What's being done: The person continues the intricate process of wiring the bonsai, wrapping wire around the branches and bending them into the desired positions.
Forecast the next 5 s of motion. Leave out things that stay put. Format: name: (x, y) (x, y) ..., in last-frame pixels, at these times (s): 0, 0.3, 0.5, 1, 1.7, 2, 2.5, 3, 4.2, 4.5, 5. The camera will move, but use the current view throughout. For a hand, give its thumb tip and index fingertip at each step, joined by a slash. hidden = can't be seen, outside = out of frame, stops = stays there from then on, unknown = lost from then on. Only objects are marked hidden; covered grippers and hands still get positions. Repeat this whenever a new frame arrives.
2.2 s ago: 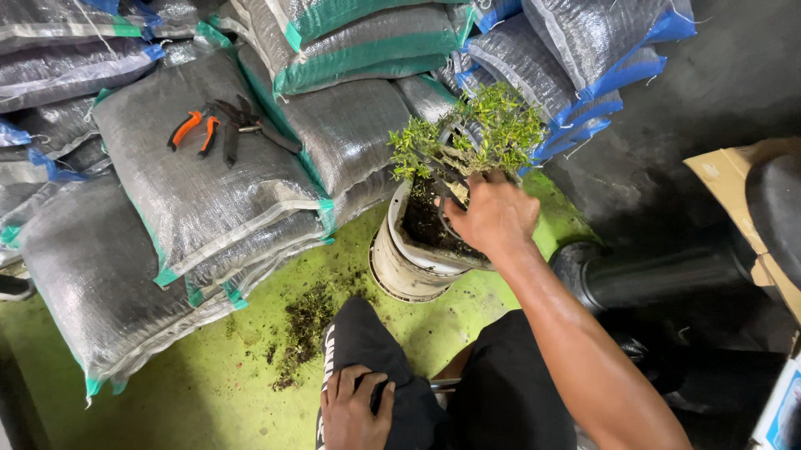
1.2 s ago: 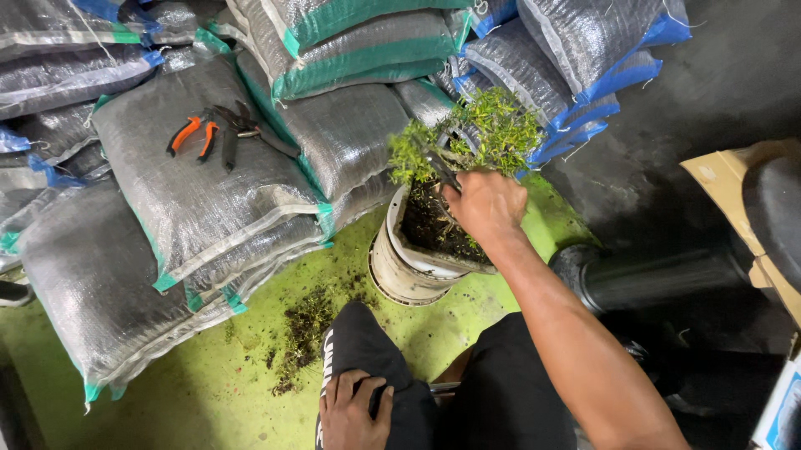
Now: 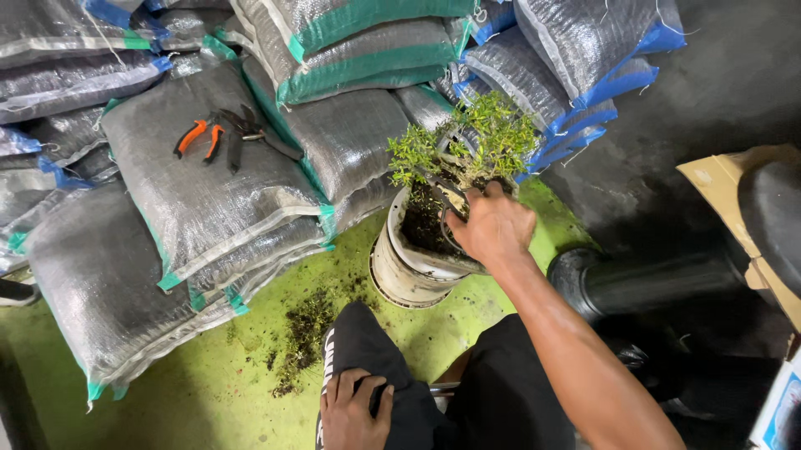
black bonsai scissors: (452, 202) (450, 190) (460, 188) (460, 192) (458, 211) (448, 229) (443, 281) (462, 350) (460, 336) (461, 334) (467, 335)
left hand: (390, 388)/(385, 381) (390, 389)/(384, 380) (391, 388)/(385, 381) (390, 389)/(384, 381) (388, 389)/(384, 380) (389, 390)/(384, 381) (388, 391)/(382, 383) (387, 390)/(381, 379) (420, 214)/(442, 168) (430, 205)/(436, 165) (413, 267)/(397, 237)
right hand: (445, 212)/(472, 204) (453, 204)/(468, 202) (459, 197)/(476, 203) (457, 207)/(474, 216) (456, 222)/(479, 236) (452, 233)/(461, 234) (436, 293)/(444, 299) (455, 364)/(479, 371) (453, 348)/(465, 355) (453, 347)/(465, 354) (462, 348)/(477, 358)

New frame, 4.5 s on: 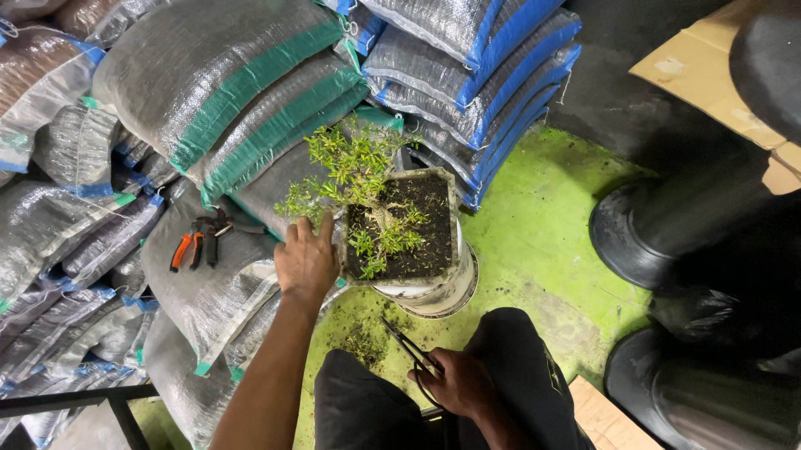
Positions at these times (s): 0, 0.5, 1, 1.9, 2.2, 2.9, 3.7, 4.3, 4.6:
black bonsai scissors: (419, 357) (424, 358) (395, 254) (351, 210) (345, 209) (480, 307) (492, 335) (498, 330) (500, 330)
left hand: (334, 249)/(325, 210) (346, 309)/(325, 286) (369, 375)/(340, 349) (367, 373)/(342, 350) (366, 373)/(341, 350) (369, 374)/(343, 351) (433, 326)/(420, 292) (454, 295)/(439, 275) (429, 309)/(411, 294)
right hand: (410, 375)/(431, 377) (419, 374)/(440, 379) (393, 269)/(416, 258) (375, 209)/(387, 227) (377, 213)/(385, 234) (471, 318)/(490, 337) (485, 351)/(509, 372) (494, 349)/(520, 373) (496, 345)/(520, 370)

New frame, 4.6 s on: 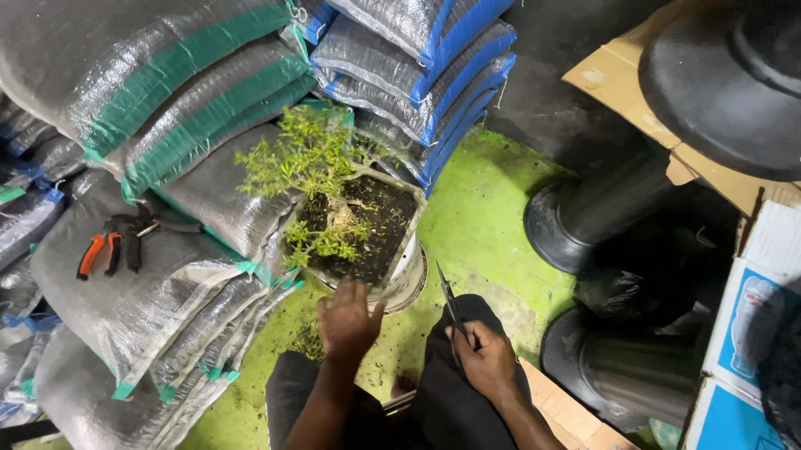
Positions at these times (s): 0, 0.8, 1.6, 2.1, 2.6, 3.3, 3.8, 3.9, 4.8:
black bonsai scissors: (454, 315) (447, 316) (445, 315) (446, 313) (448, 314) (437, 217) (417, 182) (416, 180) (422, 177)
left hand: (384, 301)/(365, 287) (341, 291)/(327, 280) (343, 204)/(354, 156) (344, 209)/(350, 157) (322, 258)/(297, 213) (330, 387)/(315, 366) stops
right hand: (451, 330)/(474, 351) (444, 334)/(462, 352) (441, 334)/(444, 335) (441, 334)/(445, 336) (445, 336)/(450, 345) (446, 238)/(446, 232) (420, 205)/(448, 194) (418, 203)/(445, 183) (417, 199)/(452, 187)

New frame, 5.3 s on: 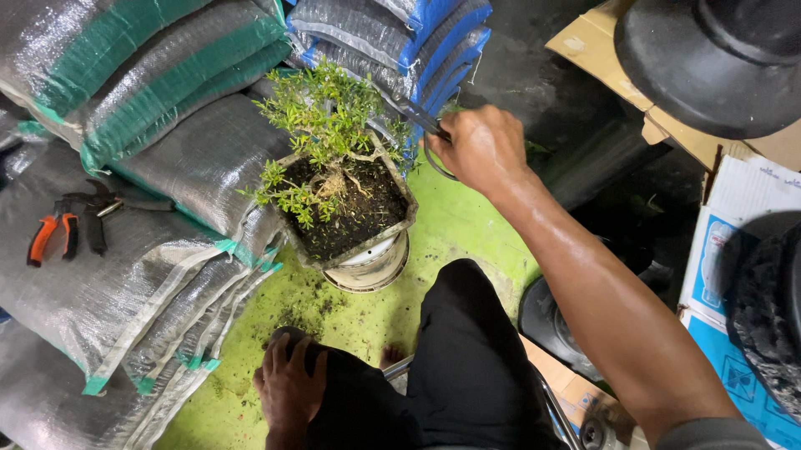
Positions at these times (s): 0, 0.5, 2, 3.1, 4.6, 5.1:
black bonsai scissors: (423, 121) (428, 133) (429, 107) (405, 193) (398, 172) (382, 201)
right hand: (432, 137)/(450, 142) (421, 153)/(456, 158) (420, 122)/(450, 128) (406, 213)/(435, 210) (392, 186)/(430, 200) (374, 215)/(407, 225)

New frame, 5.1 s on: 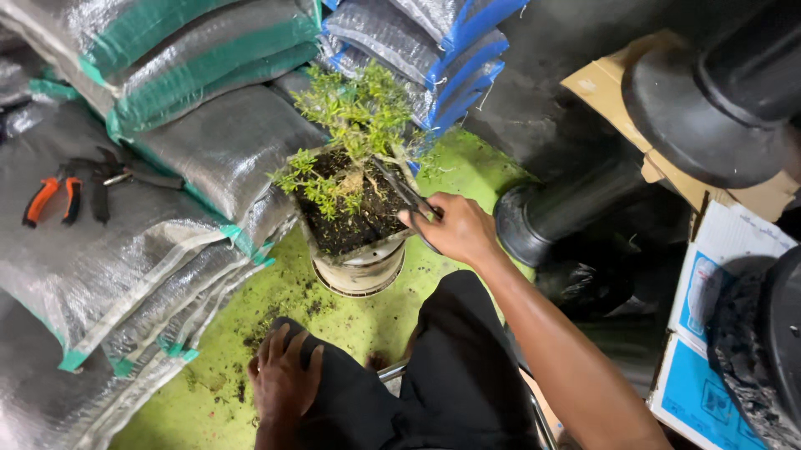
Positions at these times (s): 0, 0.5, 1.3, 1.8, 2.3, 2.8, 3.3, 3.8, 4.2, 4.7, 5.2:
black bonsai scissors: (411, 201) (416, 190) (407, 186) (407, 182) (407, 180) (398, 174) (407, 140) (411, 154) (388, 178) (386, 172) (378, 167)
right hand: (402, 213)/(430, 227) (407, 206)/(421, 221) (388, 182)/(406, 211) (394, 184)/(400, 206) (400, 183)/(408, 203) (391, 191)/(415, 196) (396, 168)/(427, 160) (400, 181)/(437, 181) (378, 181)/(383, 204) (381, 160)/(375, 195) (387, 153)/(362, 194)

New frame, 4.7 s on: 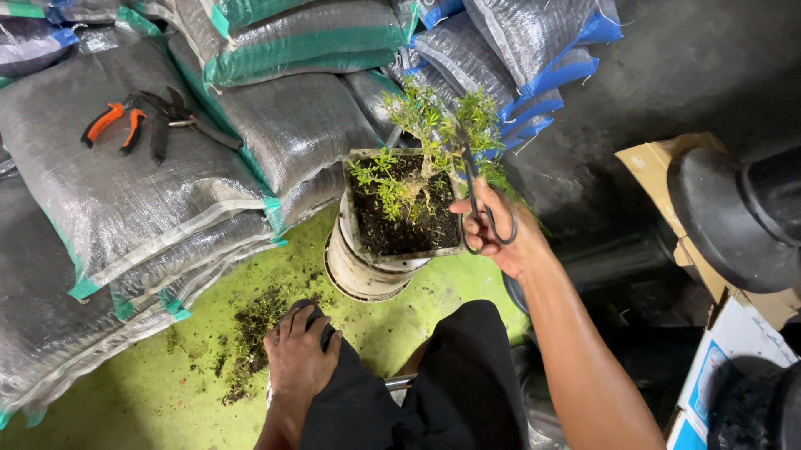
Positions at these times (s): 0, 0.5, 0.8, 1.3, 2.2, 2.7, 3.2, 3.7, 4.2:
black bonsai scissors: (474, 190) (463, 183) (465, 185) (464, 188) (458, 169) (456, 164) (470, 172) (462, 163) (472, 170)
right hand: (478, 179)/(451, 208) (477, 173)/(438, 203) (473, 173)/(445, 197) (449, 199)/(471, 224) (441, 179)/(478, 207) (444, 174)/(485, 199) (457, 183)/(483, 187) (448, 174)/(480, 201) (456, 179)/(489, 187)

